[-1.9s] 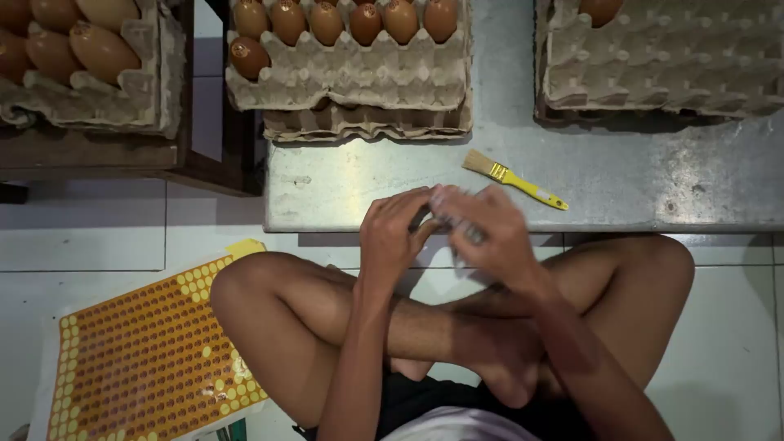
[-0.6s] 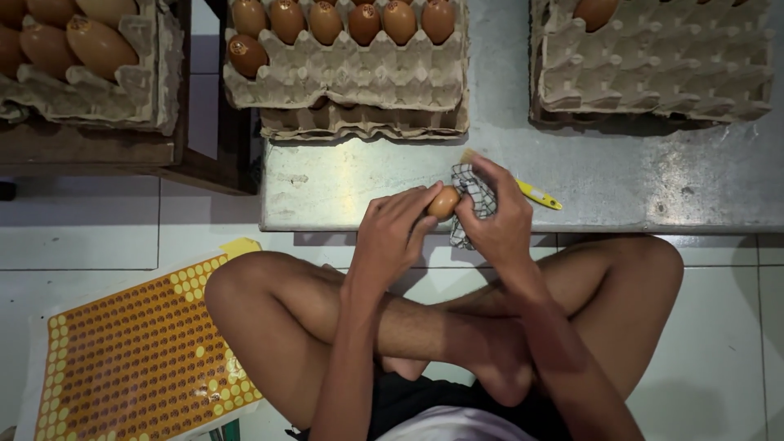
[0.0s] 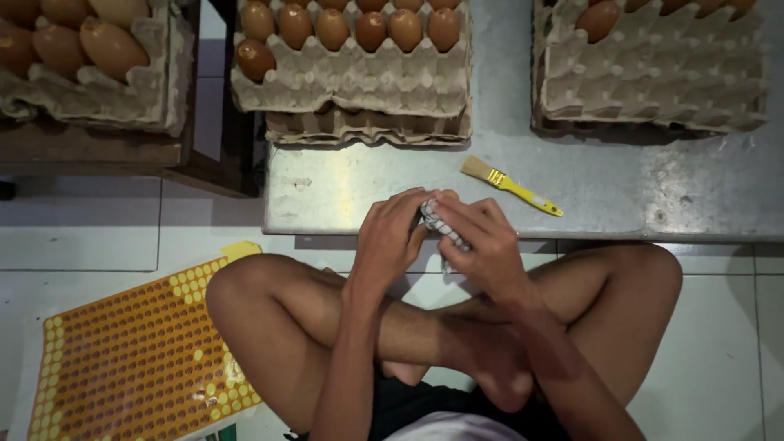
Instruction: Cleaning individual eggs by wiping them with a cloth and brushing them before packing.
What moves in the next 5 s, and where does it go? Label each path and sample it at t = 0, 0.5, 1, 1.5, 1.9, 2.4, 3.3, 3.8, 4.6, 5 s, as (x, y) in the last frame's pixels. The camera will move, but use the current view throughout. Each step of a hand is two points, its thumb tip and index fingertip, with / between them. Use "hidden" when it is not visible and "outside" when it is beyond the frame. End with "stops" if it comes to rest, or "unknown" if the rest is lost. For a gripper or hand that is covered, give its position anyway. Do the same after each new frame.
checkered cloth: (442, 225) (454, 226) (469, 209) (470, 211) (469, 210) (439, 227) (467, 208) (468, 207) (466, 211) (441, 225)
right hand: (443, 230)/(435, 208) (454, 229)/(451, 205) (468, 205)/(464, 180) (471, 208)/(466, 180) (468, 206)/(466, 178) (448, 227)/(425, 221) (463, 207)/(461, 177) (469, 203)/(460, 174) (467, 206)/(456, 179) (449, 224)/(436, 215)

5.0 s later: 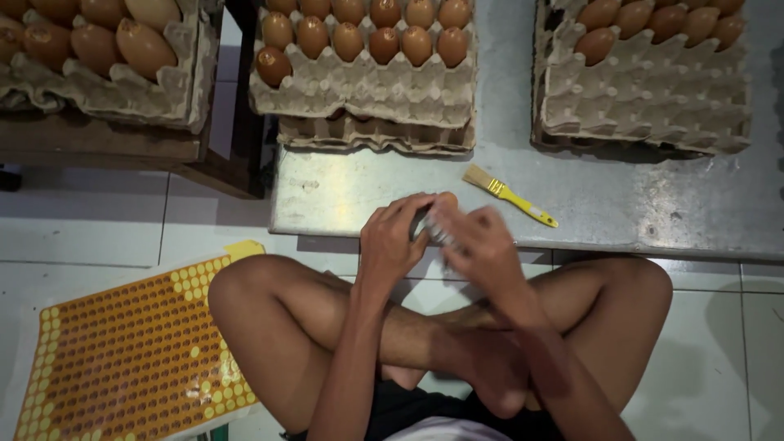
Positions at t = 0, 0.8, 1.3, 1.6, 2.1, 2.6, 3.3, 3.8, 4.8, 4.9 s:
checkered cloth: (441, 230) (465, 217) (469, 215) (466, 217) (467, 216) (453, 221) (470, 213) (463, 217) (433, 234) (464, 218)
right hand: (449, 229)/(438, 221) (468, 212)/(457, 183) (470, 209)/(464, 184) (467, 209)/(462, 184) (469, 212)/(461, 182) (458, 226)/(448, 194) (475, 209)/(462, 183) (464, 226)/(461, 191) (434, 241)/(430, 220) (462, 213)/(460, 193)

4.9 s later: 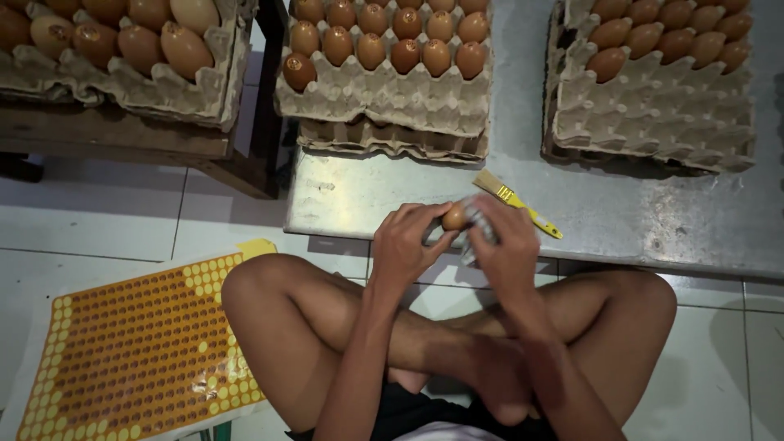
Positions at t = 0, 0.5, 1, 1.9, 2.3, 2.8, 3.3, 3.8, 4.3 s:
brown egg: (454, 218) (458, 211) (480, 198) (521, 175) (490, 208) (461, 220) (457, 228) (452, 229) (447, 225)
checkered cloth: (477, 225) (446, 237) (464, 232) (528, 225) (508, 221) (483, 230) (480, 235) (481, 234) (463, 240)
yellow paintbrush: (518, 203) (518, 203) (518, 203) (537, 185) (529, 196) stops
left hand: (452, 231)/(448, 206) (450, 230)/(445, 207) (447, 229)/(449, 206) (523, 199)/(526, 161) (497, 220)/(494, 189) (466, 234)/(460, 201) (460, 245)/(457, 191) (447, 248)/(456, 200) (446, 243)/(453, 205)
right hand: (474, 221)/(474, 200) (455, 239)/(448, 218) (467, 235)/(466, 210) (549, 213)/(558, 190) (511, 218)/(513, 193) (481, 225)/(472, 202) (480, 231)/(472, 207) (478, 231)/(472, 207) (464, 245)/(455, 222)

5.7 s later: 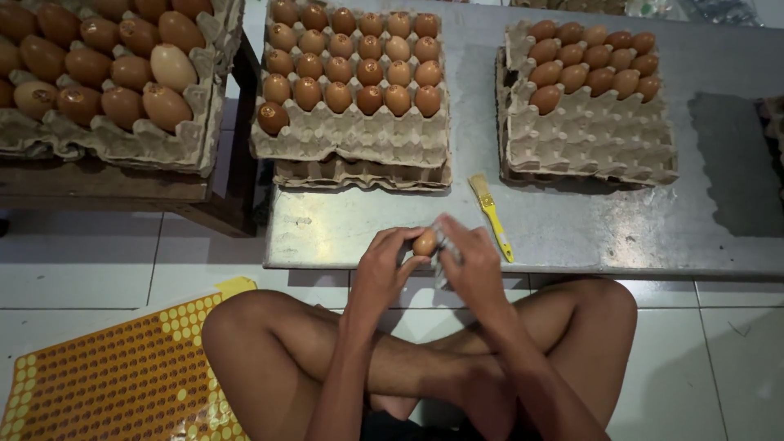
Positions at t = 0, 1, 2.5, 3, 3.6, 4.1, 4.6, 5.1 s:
checkered cloth: (445, 251) (443, 248) (441, 246) (442, 252) (442, 250) (431, 256) (430, 260) (459, 241)
left hand: (427, 261)/(421, 233) (427, 254)/(421, 227) (431, 260)/(427, 228) (422, 253)/(420, 227) (425, 255)/(420, 228) (425, 255)/(424, 222) (424, 253)/(420, 225) (410, 249)/(411, 223)
right hand: (445, 248)/(440, 219) (446, 250)/(438, 222) (445, 244)/(436, 218) (445, 246)/(437, 221) (445, 246)/(436, 223) (434, 261)/(425, 235) (429, 262)/(418, 236) (462, 229)/(456, 204)

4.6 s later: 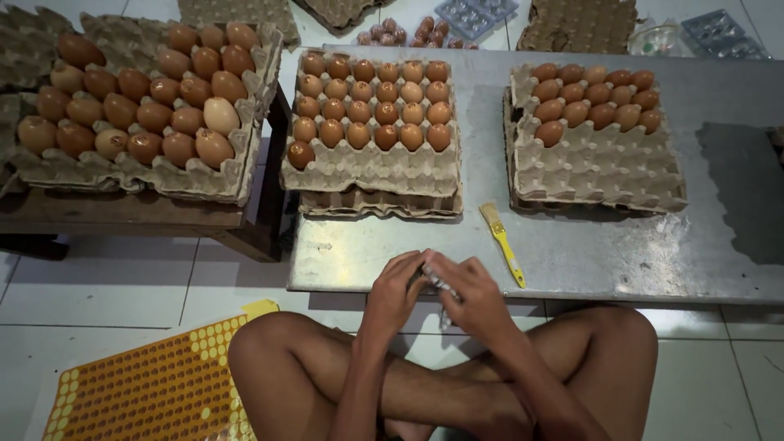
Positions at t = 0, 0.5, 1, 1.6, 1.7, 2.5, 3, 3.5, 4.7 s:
brown egg: (430, 264) (428, 264) (375, 303) outside outside (453, 210) (457, 216) (457, 228) (471, 225)
checkered cloth: (440, 283) (467, 266) (496, 271) (484, 274) (481, 272) (489, 240) (465, 236) (468, 247) (477, 237)
left hand: (433, 277)/(430, 251) (420, 272)/(420, 248) (360, 303)/(382, 284) outside/(251, 365) outside/(339, 373) (464, 220)/(446, 196) (462, 228)/(455, 201) (457, 237)/(455, 213) (469, 237)/(466, 212)
right hand: (439, 286)/(427, 261) (470, 254)/(463, 231) (507, 256)/(509, 228) (495, 254)/(493, 231) (492, 252)/(490, 231) (500, 222)/(511, 217) (473, 223)/(467, 198) (477, 202)/(459, 215) (499, 206)/(478, 214)

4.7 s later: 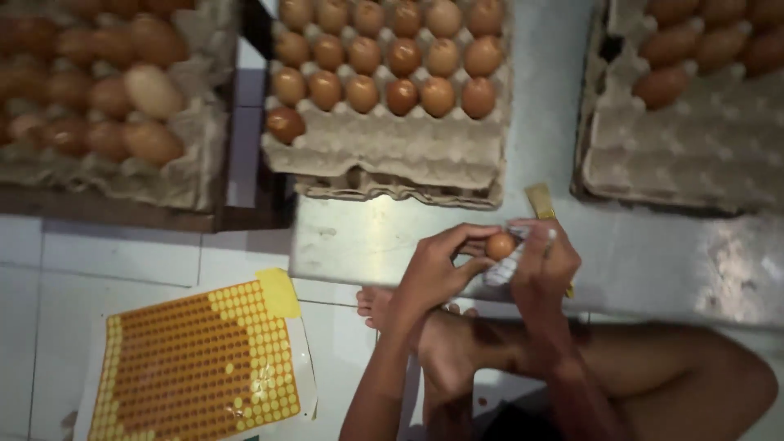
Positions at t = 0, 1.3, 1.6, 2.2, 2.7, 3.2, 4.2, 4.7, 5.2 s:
right hand: (544, 225)/(514, 224) (520, 233)/(506, 239) (515, 235)/(505, 236) (510, 244)/(502, 232) (544, 228)/(516, 238) (536, 229)/(511, 238) (520, 241)/(534, 192) (544, 228)/(530, 233) (527, 232)/(514, 237)

